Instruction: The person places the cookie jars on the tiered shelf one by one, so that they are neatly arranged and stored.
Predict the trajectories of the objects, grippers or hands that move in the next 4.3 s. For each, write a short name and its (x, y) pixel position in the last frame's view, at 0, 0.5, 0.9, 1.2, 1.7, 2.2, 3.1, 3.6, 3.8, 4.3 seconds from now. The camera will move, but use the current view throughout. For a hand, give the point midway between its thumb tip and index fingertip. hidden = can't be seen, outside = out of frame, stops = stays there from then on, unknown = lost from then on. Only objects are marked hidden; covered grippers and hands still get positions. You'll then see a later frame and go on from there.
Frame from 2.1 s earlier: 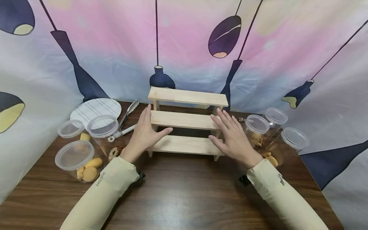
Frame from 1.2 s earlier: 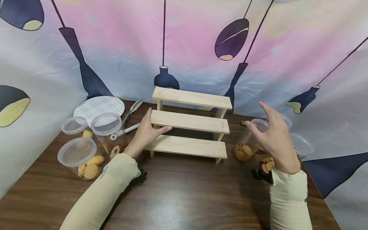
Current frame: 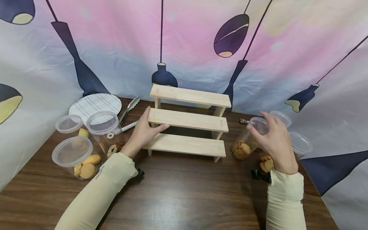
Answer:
tall clear jar of golden cookies: (249, 139) (249, 139) (249, 139) (249, 139) (248, 139) (249, 140) (257, 119) (253, 100) (245, 92) (224, 75)
right hand: (251, 119) (249, 122) (249, 122) (248, 122) (248, 122) (248, 122) (256, 95) (253, 72) (247, 63) (223, 47)

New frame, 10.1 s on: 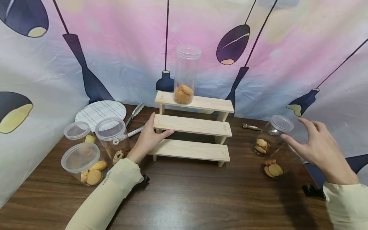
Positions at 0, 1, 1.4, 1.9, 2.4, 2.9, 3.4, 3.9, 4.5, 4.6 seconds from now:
tall clear jar of round biscuits: (286, 158) (286, 158) (287, 157) (286, 157) (287, 157) (287, 158) (288, 158) (289, 156) (287, 145) (286, 141)
right hand: (288, 126) (289, 138) (288, 139) (288, 140) (288, 140) (288, 140) (289, 140) (290, 138) (287, 124) (286, 120)

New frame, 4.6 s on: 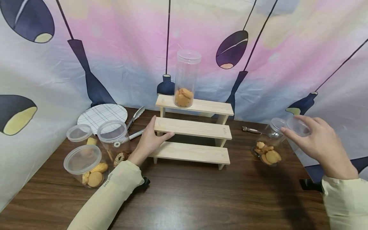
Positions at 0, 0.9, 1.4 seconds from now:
tall clear jar of round biscuits: (284, 143) (264, 109) (247, 91)
right hand: (285, 123) (266, 85) (246, 66)

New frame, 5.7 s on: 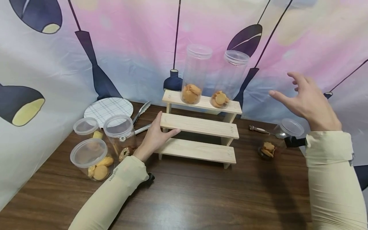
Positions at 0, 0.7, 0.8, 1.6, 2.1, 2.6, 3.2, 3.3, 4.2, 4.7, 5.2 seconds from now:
clear jar of flower-shaped cookies: (279, 139) (279, 139) (279, 139) (279, 139) (279, 138) (278, 138) (278, 138) (278, 138) (278, 134) (276, 128) (266, 122)
right hand: (277, 81) (285, 109) (285, 111) (281, 120) (280, 120) (279, 122) (279, 122) (278, 122) (278, 116) (278, 108) (268, 101)

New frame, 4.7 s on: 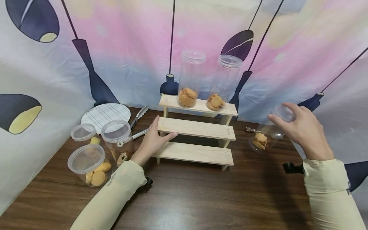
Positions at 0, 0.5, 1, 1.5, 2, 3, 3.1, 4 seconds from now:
clear jar of flower-shaped cookies: (271, 128) (260, 123) (241, 116) (216, 109) (195, 109) (186, 107) stops
right hand: (272, 109) (261, 102) (240, 93) (211, 86) (186, 86) (176, 85) stops

